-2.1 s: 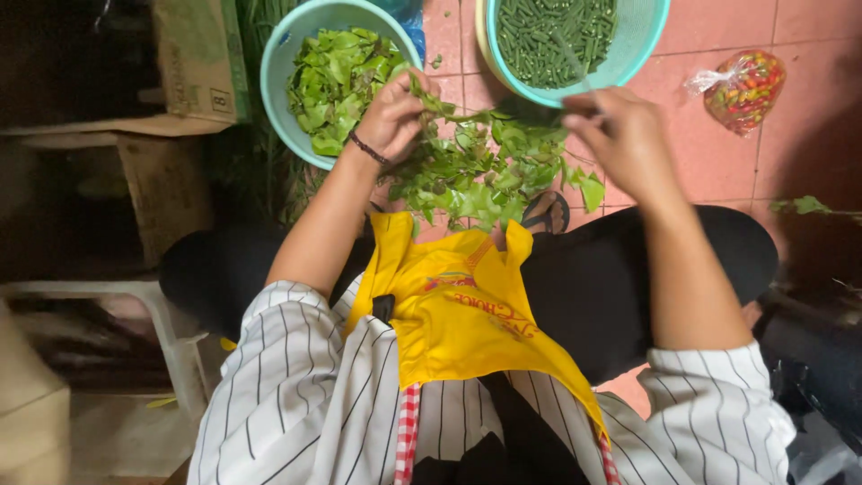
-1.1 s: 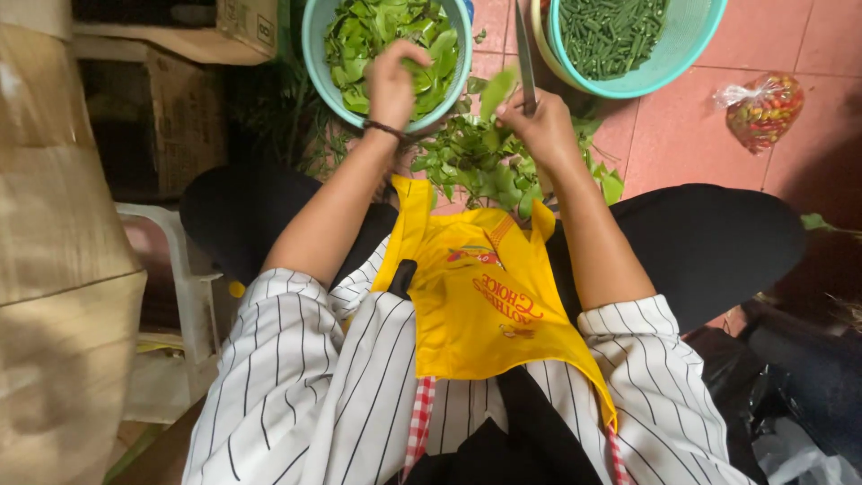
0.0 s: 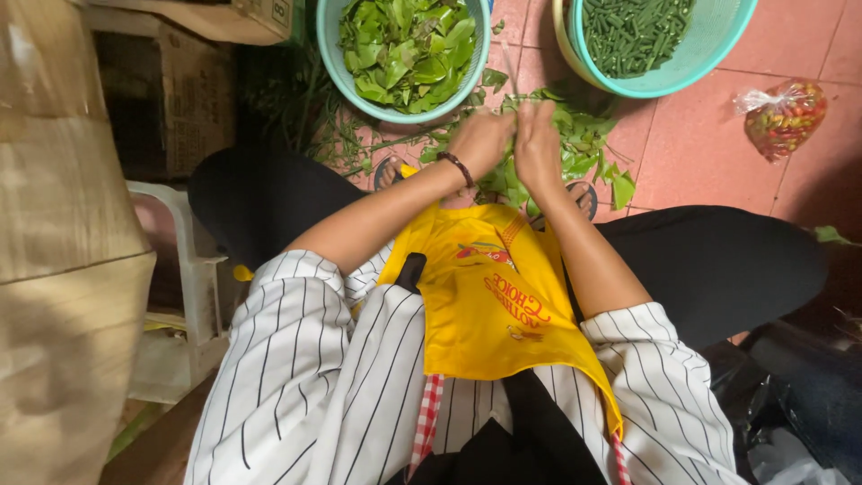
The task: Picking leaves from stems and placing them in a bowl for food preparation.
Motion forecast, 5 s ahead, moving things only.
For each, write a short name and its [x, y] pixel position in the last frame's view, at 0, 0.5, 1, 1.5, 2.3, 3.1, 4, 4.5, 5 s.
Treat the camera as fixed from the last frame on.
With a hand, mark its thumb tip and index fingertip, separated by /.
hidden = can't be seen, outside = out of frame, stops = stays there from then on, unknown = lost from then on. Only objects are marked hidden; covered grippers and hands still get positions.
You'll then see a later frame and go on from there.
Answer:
kitchen knife: [517, 97] [727, 115] [711, 114] [687, 86] [594, 108] hidden [695, 140] [623, 83] [583, 104]
bunch of leafy stems: hidden hidden hidden hidden hidden [500, 151] [536, 137] [547, 128] [539, 137]
left hand: [511, 131]/[510, 128] [432, 59]/[408, 2] [422, 45]/[424, 44] outside [571, 110]/[573, 122] [467, 89]/[469, 82] [532, 131]/[533, 122] [543, 116]/[546, 110] [523, 102]/[537, 113]
right hand: [526, 102]/[530, 114] [727, 114]/[753, 118] [716, 122]/[731, 109] [692, 88]/[690, 78] [609, 115]/[598, 87] [752, 153]/[764, 141] [680, 139]/[694, 127] [587, 103]/[596, 100] [565, 126]/[571, 115]

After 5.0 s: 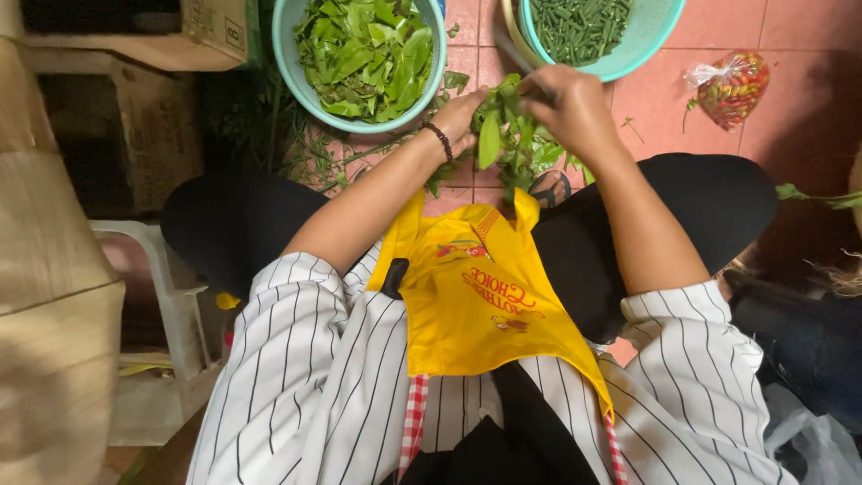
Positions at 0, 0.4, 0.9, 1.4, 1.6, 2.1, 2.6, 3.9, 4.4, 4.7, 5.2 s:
kitchen knife: [536, 78] [557, 70] [553, 87] [509, 111] [502, 120] [497, 120] [495, 122] [593, 67] [580, 69] [555, 76] [554, 73]
bunch of leafy stems: [501, 119] [503, 117] [501, 120] [502, 126] [504, 131] [504, 133] [502, 133] [492, 79] [524, 86] [524, 89] [506, 105]
left hand: [483, 88]/[499, 98] [478, 84]/[482, 85] [472, 84]/[489, 88] [488, 97]/[499, 99] [481, 97]/[502, 104] [480, 94]/[499, 98] [480, 102]/[496, 108] [429, 45]/[436, 40] [422, 27]/outside [515, 75]/[535, 40] [505, 74]/[501, 73]
right hand: [522, 102]/[526, 90] [533, 103]/[543, 97] [529, 103]/[539, 97] [506, 124]/[514, 113] [498, 132]/[506, 119] [493, 132]/[506, 117] [498, 131]/[506, 115] [557, 73]/[561, 79] [541, 86]/[552, 88] [521, 93]/[531, 95] [524, 82]/[521, 91]

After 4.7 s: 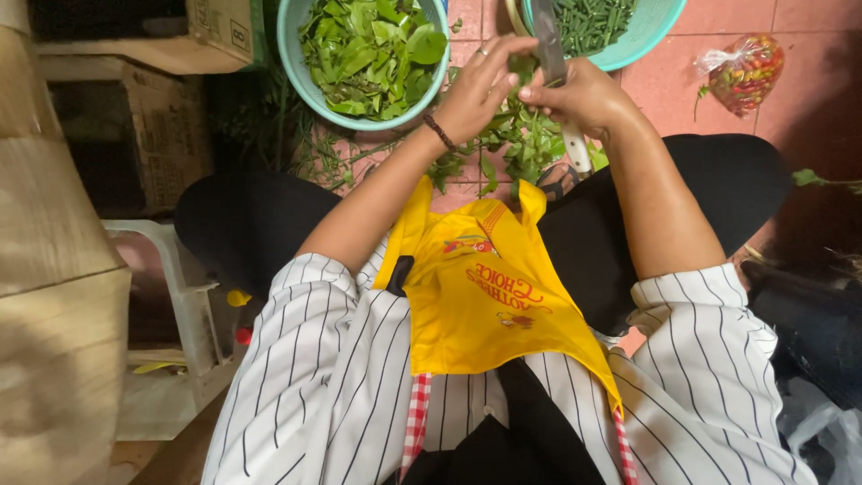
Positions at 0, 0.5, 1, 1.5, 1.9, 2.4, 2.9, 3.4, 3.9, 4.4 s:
kitchen knife: [556, 78] [555, 75] [552, 64] [553, 53] [564, 47] [521, 67] [560, 47] [559, 48] [541, 62] [541, 52]
bunch of leafy stems: [525, 92] [507, 108] [509, 102] [504, 102] [504, 101] [492, 106] [488, 93] [496, 107] stops
left hand: [515, 78]/[535, 43] [506, 77]/[502, 76] [507, 74]/[516, 59] [503, 73]/[525, 60] [502, 67]/[523, 64] [491, 63]/[512, 71] [483, 57]/[499, 51] [502, 82]/[525, 76] [498, 75]/[514, 64] [499, 61]/[520, 76]
right hand: [523, 96]/[533, 97] [524, 85]/[522, 94] [519, 71]/[519, 76] [527, 60]/[534, 58] [530, 55]/[540, 46] [499, 88]/[513, 67] [522, 58]/[528, 59] [522, 57]/[535, 50] [510, 84]/[502, 44] [520, 71]/[521, 63]

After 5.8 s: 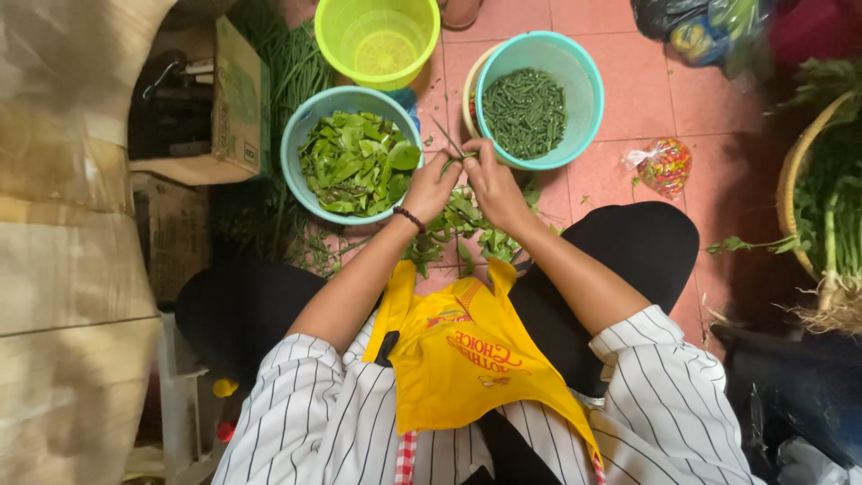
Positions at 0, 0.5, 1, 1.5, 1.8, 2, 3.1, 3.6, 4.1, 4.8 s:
kitchen knife: [462, 154] [481, 137] [515, 118] [489, 148] [489, 146] [493, 142] [478, 143] [449, 154] [528, 163] [665, 180]
bunch of leafy stems: [461, 164] [463, 175] [445, 156] [459, 171] [462, 168] [466, 171] [454, 162] [449, 176] hidden hidden
left hand: [456, 166]/[457, 154] [467, 169]/[464, 164] [443, 153]/[451, 161] [461, 163]/[462, 168] [459, 165]/[465, 161] [460, 169]/[464, 155] [451, 170]/[447, 170] [453, 171]/[450, 174] [379, 161]/[360, 143] [501, 241]/[507, 237]
right hand: [470, 158]/[468, 147] [474, 146]/[480, 148] [523, 112]/[513, 112] [465, 153]/[470, 163] [466, 149]/[476, 154] [470, 147]/[480, 147] [479, 143]/[478, 138] [454, 157]/[461, 158] [475, 131]/[476, 121] [646, 158]/[647, 175]

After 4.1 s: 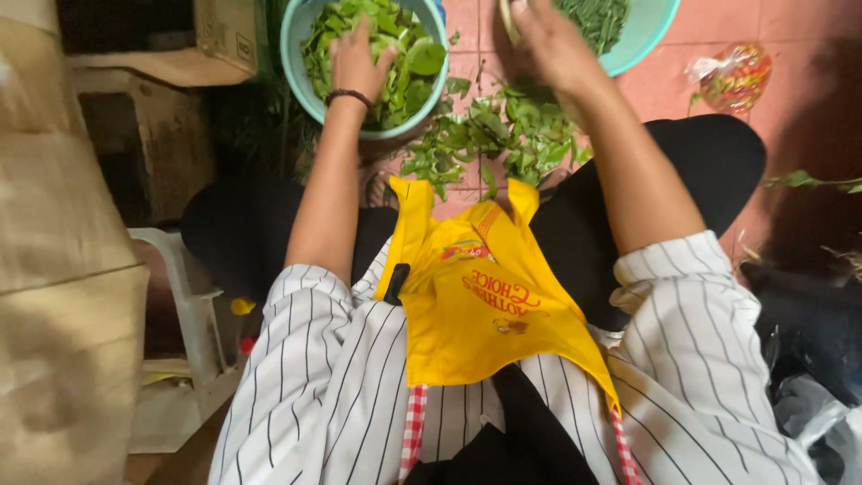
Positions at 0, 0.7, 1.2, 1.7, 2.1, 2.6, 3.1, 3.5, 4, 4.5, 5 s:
kitchen knife: [578, 58] [761, 84] [794, 98] [759, 93] [754, 86] [715, 69] [692, 71] [673, 67] [599, 70] [552, 104] [593, 86]
handful of green leaves: hidden [586, 174] [586, 174] [567, 173] [563, 120] [367, 34] hidden hidden hidden hidden hidden
leafy green stem: hidden hidden hidden hidden hidden hidden hidden [514, 150] [504, 69] [498, 89] [505, 74]
left hand: [390, 53]/[366, 28] [527, 157]/[535, 153] [528, 175]/[544, 166] [559, 192]/[574, 190] [545, 130]/[550, 117] [365, 50]/[348, 30] [516, 128]/[526, 108] [495, 136]/[501, 128] [509, 69]/[525, 62] [503, 86]/[509, 79] [476, 49]/[493, 37]
right hand: [514, 9]/outside [742, 53]/[736, 77] [773, 70]/[776, 76] [729, 85]/[755, 65] [730, 76]/[746, 64] [691, 62]/[699, 53] [666, 67]/[677, 43] [647, 67]/[659, 47] [580, 84]/[587, 76] [539, 121]/[543, 116] [571, 106]/[575, 106]

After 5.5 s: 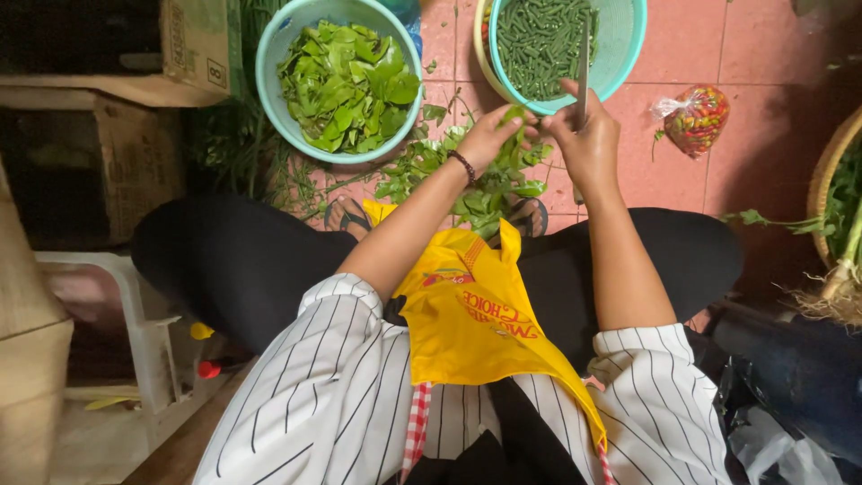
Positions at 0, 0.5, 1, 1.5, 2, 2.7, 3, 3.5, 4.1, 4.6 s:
kitchen knife: [582, 108] [583, 111] [588, 102] [584, 103] [584, 94] [524, 113] [522, 108] [549, 123] [604, 142] [606, 134]
leafy green stem: [517, 121] [529, 125] [535, 129] [536, 127] [532, 123] [513, 145] [514, 146] hidden hidden hidden
left hand: [520, 118]/[532, 117] [520, 132]/[539, 116] [527, 128]/[523, 145] [533, 127]/[530, 132] [514, 132]/[504, 127] [515, 131]/[515, 134] [520, 139]/[518, 148] [482, 141]/[478, 140] [414, 124]/[408, 104] [452, 145]/[457, 140]
right hand: [548, 121]/[564, 81] [553, 117]/[555, 115] [561, 110]/[559, 103] [557, 112]/[563, 109] [569, 99]/[578, 91] [528, 118]/[538, 123] [528, 118]/[539, 125] [555, 126]/[557, 146] [586, 141]/[609, 126] [585, 132]/[604, 116]

